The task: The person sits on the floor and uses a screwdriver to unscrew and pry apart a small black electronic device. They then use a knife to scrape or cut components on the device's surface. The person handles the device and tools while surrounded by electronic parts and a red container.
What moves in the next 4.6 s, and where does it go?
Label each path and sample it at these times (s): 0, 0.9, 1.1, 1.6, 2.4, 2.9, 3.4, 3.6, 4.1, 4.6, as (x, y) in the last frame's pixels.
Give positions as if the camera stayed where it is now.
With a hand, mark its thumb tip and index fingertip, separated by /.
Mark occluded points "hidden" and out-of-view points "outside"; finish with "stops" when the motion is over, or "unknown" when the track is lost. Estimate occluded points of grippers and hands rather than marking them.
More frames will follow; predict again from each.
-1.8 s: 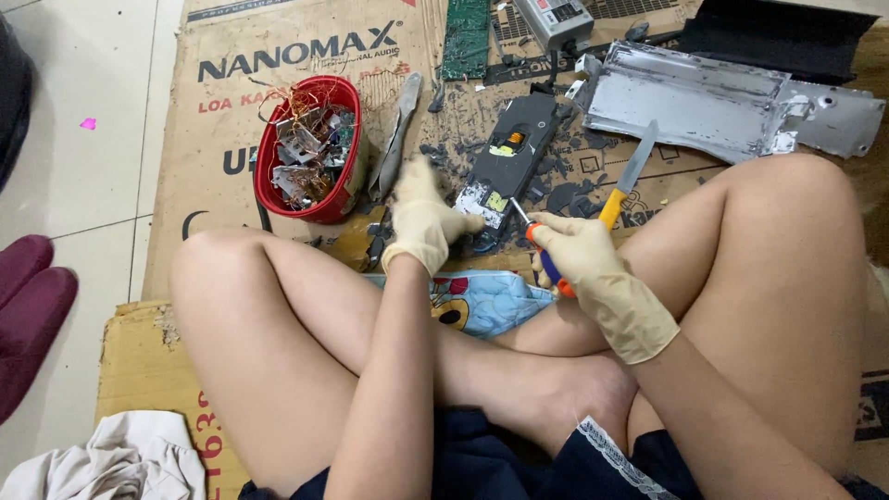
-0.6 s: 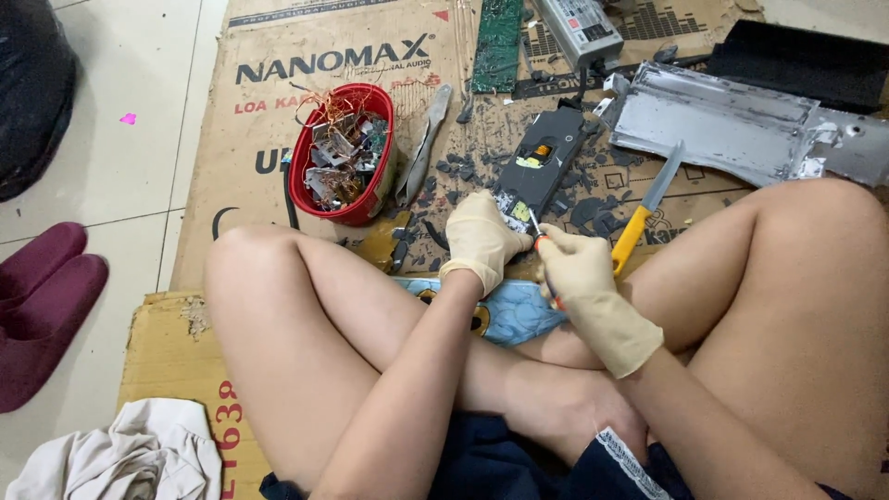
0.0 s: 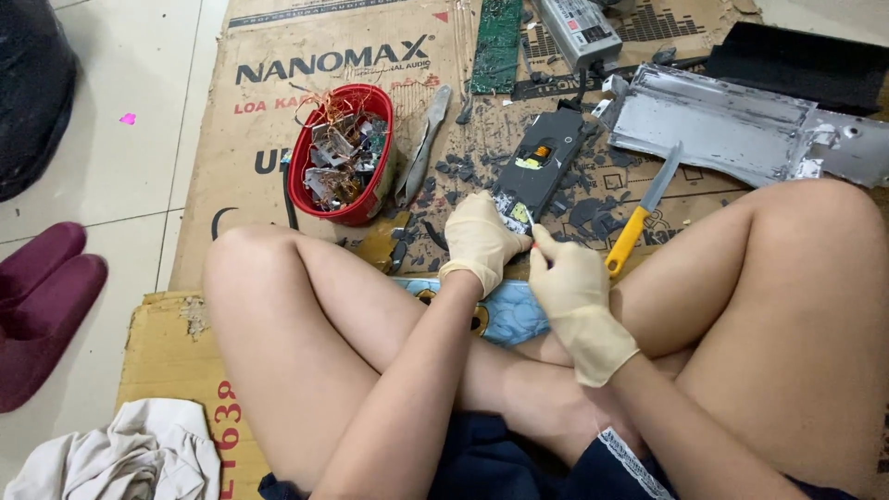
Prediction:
orange and blue screwdriver: (536, 249) (538, 257) (537, 251) (545, 241) (554, 233) (564, 237) stops
left hand: (530, 243)/(493, 216) (535, 237)/(499, 216) (532, 239)/(494, 215) (529, 243)/(492, 213) (532, 243)/(494, 215) (545, 219)/(553, 171) (539, 206)/(550, 177) stops
right hand: (537, 251)/(534, 226) (542, 239)/(547, 229) (534, 246)/(544, 232) (547, 252)/(539, 227) (551, 249)/(556, 222) (562, 244)/(565, 228) (559, 246)/(562, 233) (561, 246)/(563, 235) (560, 241)/(563, 235) (562, 242)/(560, 224)

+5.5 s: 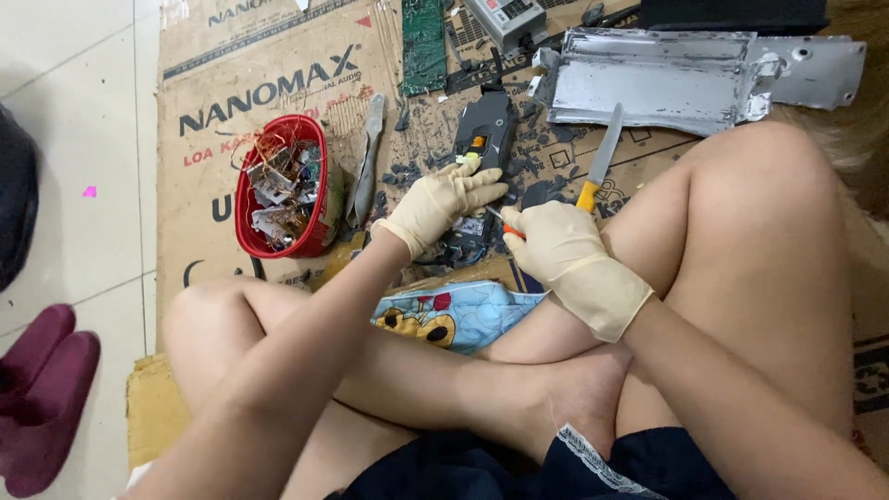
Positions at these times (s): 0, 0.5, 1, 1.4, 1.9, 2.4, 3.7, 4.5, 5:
orange and blue screwdriver: (517, 233) (538, 224) (545, 210) (542, 211) (545, 205) (532, 238) (516, 238) (544, 224) (489, 243)
left hand: (485, 208)/(507, 186) (471, 208)/(487, 159) (478, 211)/(486, 158) (480, 201)/(487, 175) (481, 206)/(483, 168) (502, 251)/(418, 206) (486, 236)/(442, 214) stops
right hand: (507, 234)/(512, 222) (526, 222)/(528, 206) (542, 214)/(547, 191) (534, 216)/(541, 196) (535, 210)/(539, 191) (510, 225)/(513, 218) (500, 236)/(508, 237) (523, 208)/(530, 205) (562, 181)/(591, 177)

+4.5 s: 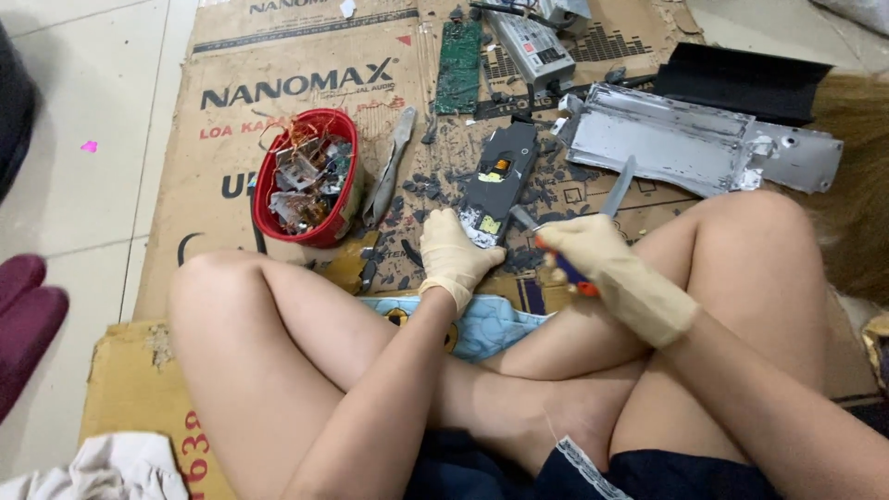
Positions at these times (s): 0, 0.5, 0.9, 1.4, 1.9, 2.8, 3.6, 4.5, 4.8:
orange and blue screwdriver: (553, 251) (494, 262) stops
yellow-handled knife: (608, 211) (603, 220) (606, 173) (542, 223) (538, 223) (544, 226) (543, 224) (537, 219) (553, 220)
left hand: (498, 258)/(459, 229) (494, 255)/(454, 228) (476, 244)/(440, 197) (478, 248)/(437, 218) (475, 251)/(437, 215) (475, 250)/(439, 223) stops
right hand: (539, 233)/(543, 231) (572, 215)/(598, 216) (597, 174)/(605, 163) (526, 215)/(539, 229) (523, 227)/(534, 230) (523, 220)/(545, 238) (526, 221)/(542, 231) (522, 221)/(534, 228) (541, 221)/(552, 234)

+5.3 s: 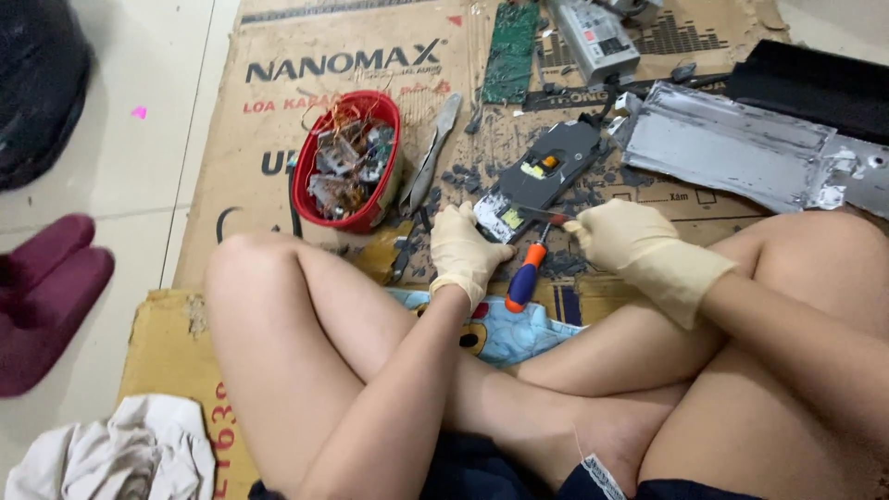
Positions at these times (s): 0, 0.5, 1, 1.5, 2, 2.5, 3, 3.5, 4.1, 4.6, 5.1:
orange and blue screwdriver: (531, 265) (531, 265) (531, 265) (531, 265) (531, 265) (531, 265) (531, 265) (531, 265) (524, 268) (552, 250) (582, 264)
yellow-handled knife: (590, 226) (606, 229) (609, 231) (619, 193) (670, 189) (655, 207) stops
left hand: (510, 253)/(475, 222) (513, 256)/(477, 224) (534, 238)/(513, 213) (530, 231)/(511, 205) (528, 233)/(513, 220) (528, 226)/(525, 220) (527, 225)/(525, 230) (450, 211)/(431, 141) (518, 248)/(485, 212) (537, 249)/(498, 223) (543, 256)/(494, 221)
right hand: (576, 223)/(581, 233) (586, 224)/(611, 253) (593, 225)/(612, 251) (616, 189)/(614, 217) (653, 187)/(650, 189) (627, 198)/(632, 190) (627, 185)/(626, 193) (627, 182)/(624, 188) (515, 244)/(547, 260) (546, 228)/(560, 236) (576, 252)/(571, 231)

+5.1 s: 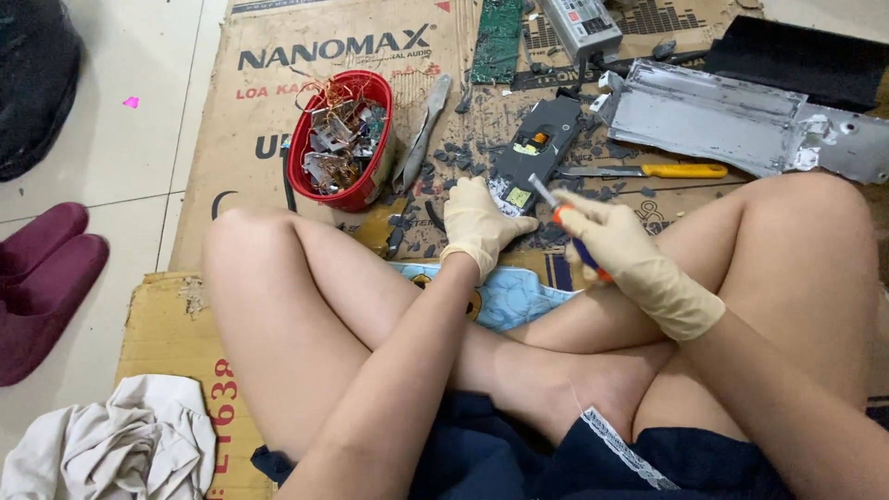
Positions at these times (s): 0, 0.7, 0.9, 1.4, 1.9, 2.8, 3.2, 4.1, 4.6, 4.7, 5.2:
orange and blue screwdriver: (571, 228) (570, 232) (565, 231) (561, 227) (539, 223) (549, 237) (540, 220) (542, 223) (545, 230) (546, 224) (534, 226)
right hand: (565, 216)/(560, 198) (567, 214)/(561, 203) (559, 214)/(555, 204) (558, 214)/(547, 216) (539, 227)/(534, 203) (550, 217)/(547, 215) (540, 227)/(537, 208) (536, 215)/(545, 208) (540, 208)/(536, 217) (543, 199)/(539, 218) (536, 204)/(523, 216)

